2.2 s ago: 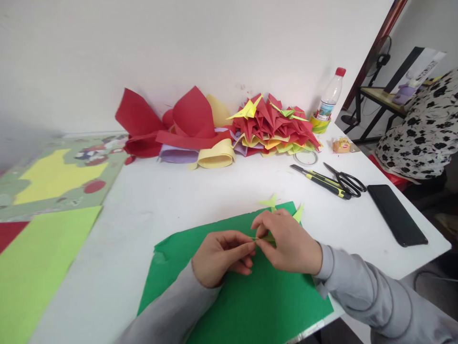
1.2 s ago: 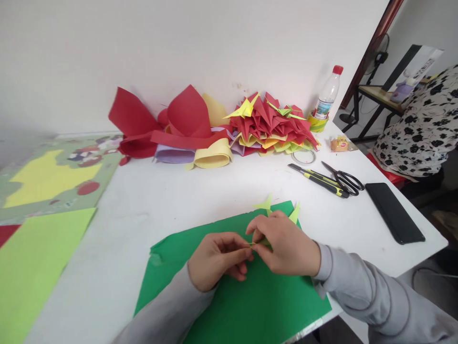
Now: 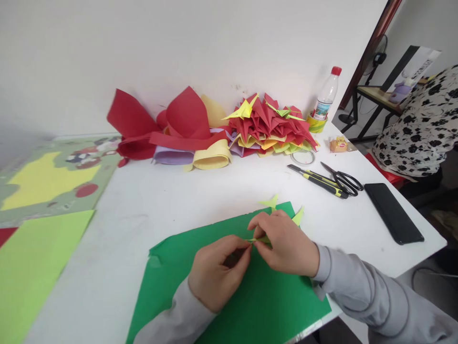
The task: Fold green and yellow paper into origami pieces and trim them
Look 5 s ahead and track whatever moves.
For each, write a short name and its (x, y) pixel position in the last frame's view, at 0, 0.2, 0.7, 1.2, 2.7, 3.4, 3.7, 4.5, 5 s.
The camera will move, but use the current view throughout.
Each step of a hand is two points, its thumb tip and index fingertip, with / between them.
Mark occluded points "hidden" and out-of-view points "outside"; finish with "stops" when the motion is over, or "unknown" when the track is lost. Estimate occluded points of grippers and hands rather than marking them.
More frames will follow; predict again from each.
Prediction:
lime green origami airplane: (286, 224) (286, 224) (286, 224) (271, 233) (271, 239) (280, 221) (282, 221) (289, 220) (290, 221)
left hand: (250, 249)/(252, 256) (249, 250)/(258, 249) (258, 244)/(255, 242) (259, 244)/(251, 242) (259, 249)/(257, 243) (258, 256)/(259, 241) (259, 248)/(260, 238) (257, 241)/(256, 237) (251, 240)/(248, 247)

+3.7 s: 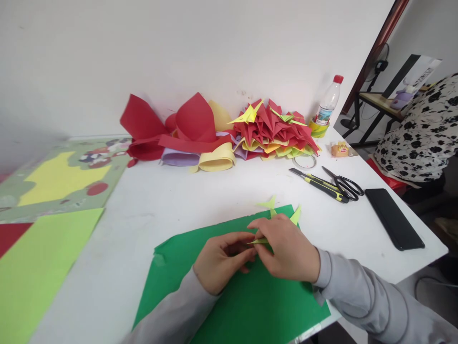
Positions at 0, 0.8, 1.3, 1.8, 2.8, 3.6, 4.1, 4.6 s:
lime green origami airplane: (283, 224) (290, 223) (291, 224) (292, 225) (283, 228) (290, 221) (271, 233) (260, 231)
left hand: (261, 249)/(261, 239) (259, 242)/(257, 238) (253, 241)/(250, 248) unknown
right hand: (259, 247)/(248, 231) (260, 243)/(248, 227) (258, 245)/(245, 235) (258, 243)/(246, 230) (330, 168)/(320, 182) (337, 161)/(327, 173) (281, 220)/(285, 218) (277, 229)/(281, 237)

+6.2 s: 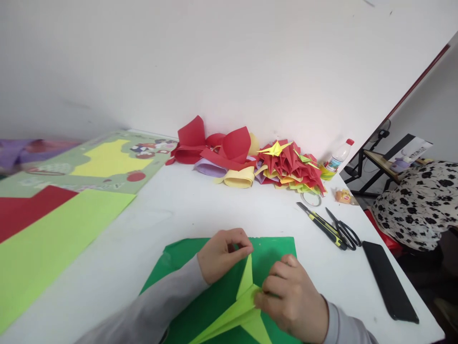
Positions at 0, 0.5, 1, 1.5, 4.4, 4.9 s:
lime green origami airplane: (243, 309) (245, 307) (275, 241) (268, 252) (302, 155) (302, 155)
left hand: (254, 248)/(250, 258) (257, 249)/(250, 256) (263, 267)/(268, 268) (277, 301)/(268, 318) (228, 212)/(229, 209) (83, 234)/(54, 215)
right hand: (257, 293)/(258, 298) (258, 289)/(258, 294) (285, 241)/(286, 247) (279, 249)/(279, 254) (275, 222)/(281, 239) (275, 222)/(280, 239)

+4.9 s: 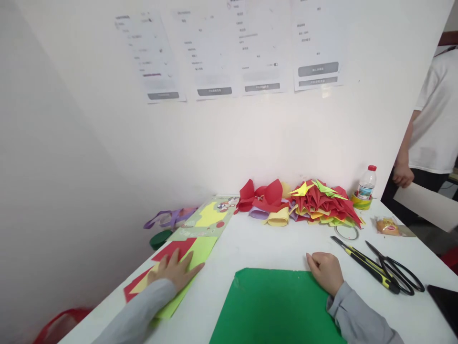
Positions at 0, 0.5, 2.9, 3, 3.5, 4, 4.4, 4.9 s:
plastic pack of colored paper: (210, 216) (210, 216) (238, 298) (238, 297) (234, 297) stops
stack of green, red and yellow paper offcuts: (175, 270) (163, 287) (198, 272) stops
left hand: (200, 262)/(190, 250) (205, 250)/(204, 239) (241, 239)/(233, 242) (247, 238)/(241, 238) (281, 275)/(279, 257) (283, 283)/(284, 262) (291, 326)/(288, 280) (286, 328)/(287, 278)
right hand: (308, 254)/(316, 272) (307, 254)/(316, 273) (305, 274)/(302, 270) (307, 275)/(302, 272) (308, 277)/(308, 279) (301, 307)/(307, 297) (295, 336)/(299, 320) (304, 332)/(315, 329)

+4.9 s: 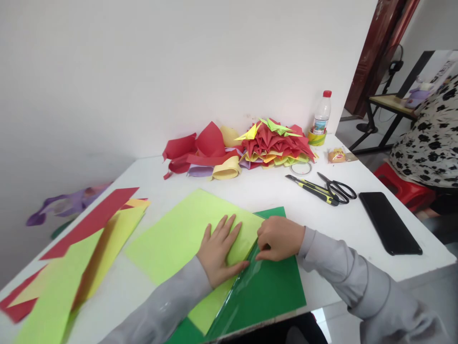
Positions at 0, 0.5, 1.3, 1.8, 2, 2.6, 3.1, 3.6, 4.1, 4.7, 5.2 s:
plastic pack of colored paper: (195, 250) (196, 249) (197, 248) (195, 243) (196, 243) (196, 246) (197, 245) (196, 242) (196, 241) (197, 242) (194, 233)
left hand: (244, 260)/(242, 223) (239, 261)/(240, 225) (231, 259)/(239, 228) (233, 259)/(239, 227) (233, 259)/(239, 227) (230, 262)/(242, 229) (229, 264)/(243, 230) (223, 259)/(240, 231) (223, 256)/(238, 231) (226, 257)/(241, 231) (225, 251)/(238, 245)
right hand: (256, 261)/(268, 254) (255, 252)/(260, 248) (250, 248)/(258, 248) (251, 247)/(254, 249) (252, 246)/(255, 249) (252, 242)/(256, 248) (251, 243)/(256, 249) (244, 248)/(254, 251) (241, 248)/(248, 256) (237, 250)/(245, 255) (235, 254)/(244, 258)

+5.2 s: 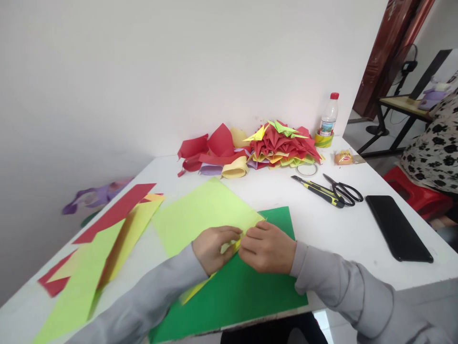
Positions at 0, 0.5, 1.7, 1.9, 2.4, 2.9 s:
right hand: (240, 250)/(248, 254) (245, 243)/(251, 245) (243, 238)/(243, 242) (242, 238)/(244, 244) (240, 239)/(242, 245) (235, 252)/(242, 257)

